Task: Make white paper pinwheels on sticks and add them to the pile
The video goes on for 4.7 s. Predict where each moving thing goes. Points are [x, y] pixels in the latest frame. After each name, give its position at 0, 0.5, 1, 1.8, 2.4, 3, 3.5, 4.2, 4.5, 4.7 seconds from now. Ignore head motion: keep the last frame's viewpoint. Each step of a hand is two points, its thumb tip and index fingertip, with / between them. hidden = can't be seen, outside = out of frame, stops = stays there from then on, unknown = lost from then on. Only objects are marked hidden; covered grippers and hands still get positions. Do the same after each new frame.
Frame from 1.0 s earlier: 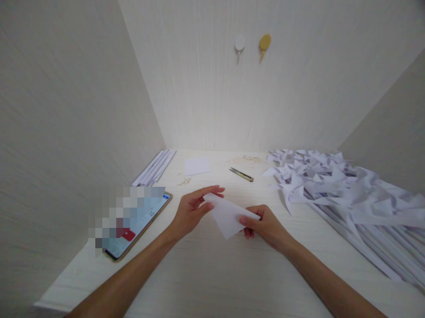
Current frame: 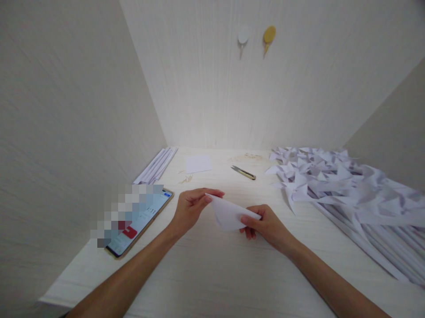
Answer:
white square paper sheet: [230, 214] [229, 215] [230, 220] [230, 222] [230, 222] [229, 218] [230, 216] [227, 201] [229, 203] [229, 205]
left hand: [216, 194]/[222, 195] [216, 197]/[222, 196] [217, 202]/[222, 198] [218, 206]/[223, 204] [217, 205]/[225, 204] [219, 205]/[225, 195] [214, 195]/[221, 196] [205, 185]/[210, 189] [209, 185]/[215, 188] [218, 192]/[218, 190]
right hand: [237, 217]/[242, 230] [237, 219]/[242, 231] [241, 223]/[243, 236] [239, 226]/[243, 238] [240, 227]/[243, 238] [237, 225]/[242, 236] [236, 224]/[242, 230] [240, 197]/[239, 195] [240, 197]/[240, 199] [240, 199]/[239, 200]

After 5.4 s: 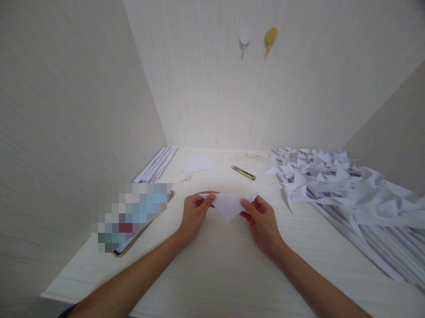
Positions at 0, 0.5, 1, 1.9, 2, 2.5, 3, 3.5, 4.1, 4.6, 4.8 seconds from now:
white square paper sheet: [228, 205] [230, 204] [233, 204] [233, 205] [234, 206] [237, 207] [236, 209] [232, 206] [230, 207] [241, 207] [241, 215]
left hand: [218, 193]/[219, 195] [219, 194]/[219, 194] [220, 195]/[220, 194] [217, 194]/[221, 198] [213, 192]/[221, 198] [217, 195]/[222, 195] [215, 193]/[220, 191] [211, 185]/[221, 190] [209, 187]/[218, 191] [219, 195]/[222, 201] [227, 207]/[224, 216]
right hand: [242, 198]/[242, 199] [256, 193]/[252, 193] [259, 192]/[256, 192] [257, 194]/[258, 195] [256, 194]/[259, 195] [259, 193]/[255, 192] [260, 189]/[246, 191] [258, 189]/[244, 192] [256, 189]/[244, 195] [260, 188]/[250, 196] [255, 190]/[247, 203]

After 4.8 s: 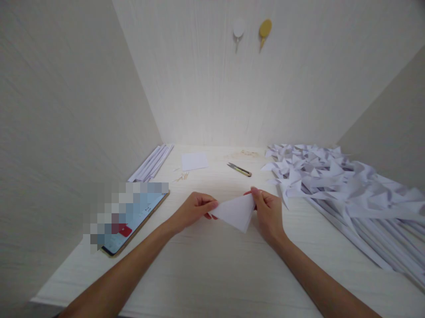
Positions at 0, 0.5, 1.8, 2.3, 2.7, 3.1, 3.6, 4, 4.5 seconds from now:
white square paper sheet: [236, 212] [231, 221] [229, 236] [237, 225] [233, 219] [224, 199] [226, 202] [222, 198] [229, 202]
left hand: [222, 204]/[219, 213] [228, 208]/[220, 221] [232, 214]/[223, 226] [231, 213]/[221, 227] [227, 211]/[218, 224] [217, 195]/[216, 207] [236, 225]/[225, 186] [229, 211]/[233, 196] [234, 221]/[229, 192]
right hand: [250, 186]/[243, 200] [230, 202]/[234, 208] [237, 198]/[239, 214] [244, 191]/[243, 205] [241, 194]/[243, 208] [229, 207]/[235, 222] [228, 206]/[235, 222] [232, 203]/[231, 225] [231, 206]/[235, 223]

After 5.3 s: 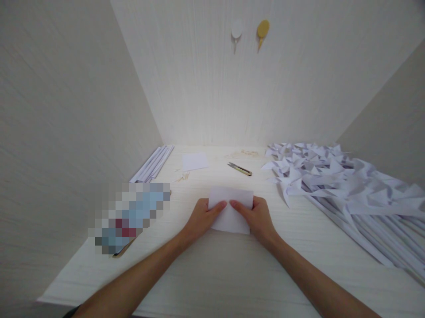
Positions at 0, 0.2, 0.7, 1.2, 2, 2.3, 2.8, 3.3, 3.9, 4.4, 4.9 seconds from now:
white square paper sheet: [230, 209] [240, 202] [224, 197] [231, 195] [230, 197] [229, 193] [224, 204] [227, 206] [234, 220] stops
left hand: [227, 202]/[228, 210] [229, 207]/[220, 217] [210, 187]/[210, 194] [219, 204]/[225, 183] [222, 213]/[223, 183] [228, 214]/[223, 184] [219, 193]/[226, 204] [221, 194]/[224, 214] [230, 207]/[224, 225] [229, 209]/[220, 228] [229, 210]/[219, 228]
right hand: [231, 201]/[230, 203] [240, 194]/[239, 194] [229, 200]/[233, 213] [228, 202]/[226, 216] [222, 213]/[213, 208] [225, 203]/[216, 199] [226, 200]/[226, 208] [226, 203]/[225, 212] [239, 204]/[234, 195] [241, 199]/[240, 199] [242, 196]/[241, 200]

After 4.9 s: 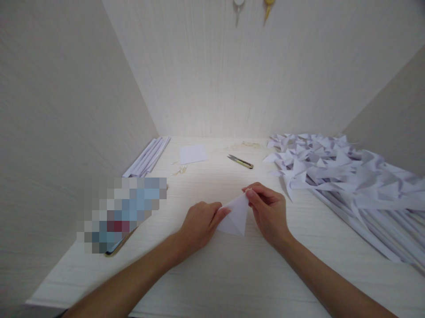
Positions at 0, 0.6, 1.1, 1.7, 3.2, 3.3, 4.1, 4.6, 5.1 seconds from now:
white square paper sheet: [236, 216] [236, 217] [235, 215] [234, 215] [229, 196] [230, 196] [229, 196] stops
left hand: [230, 205]/[218, 224] [230, 207]/[218, 224] [228, 204]/[217, 222] [229, 206]/[217, 220] [203, 180]/[210, 180] [203, 181]/[210, 180] [201, 180]/[208, 179] [202, 177]/[209, 180] [202, 179]/[205, 182]
right hand: [244, 191]/[243, 195] [245, 191]/[245, 197] [242, 191]/[241, 196] [240, 191]/[241, 200] [248, 184]/[250, 187] [248, 184]/[250, 187] [248, 183]/[250, 187] [251, 182]/[254, 191] [250, 182]/[253, 192]

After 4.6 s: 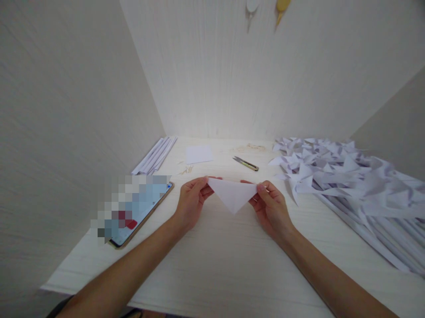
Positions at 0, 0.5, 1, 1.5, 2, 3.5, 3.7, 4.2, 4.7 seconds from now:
white square paper sheet: [233, 194] [233, 195] [235, 197] [243, 196] [230, 219] [229, 199] [225, 195] [221, 194] [217, 185]
left hand: [210, 177]/[216, 180] [209, 178]/[213, 182] [212, 182]/[218, 184] [212, 184]/[208, 184] [234, 204]/[221, 216] [215, 180]/[204, 193] [215, 179]/[213, 187] [222, 187]/[220, 189] [226, 192]/[219, 197]
right hand: [258, 183]/[261, 192] [258, 183]/[260, 194] [256, 183]/[259, 192] [262, 181]/[264, 189] [242, 193]/[247, 203] [247, 189]/[247, 202] [244, 190]/[242, 206] [245, 165]/[250, 161] [246, 162]/[248, 163]

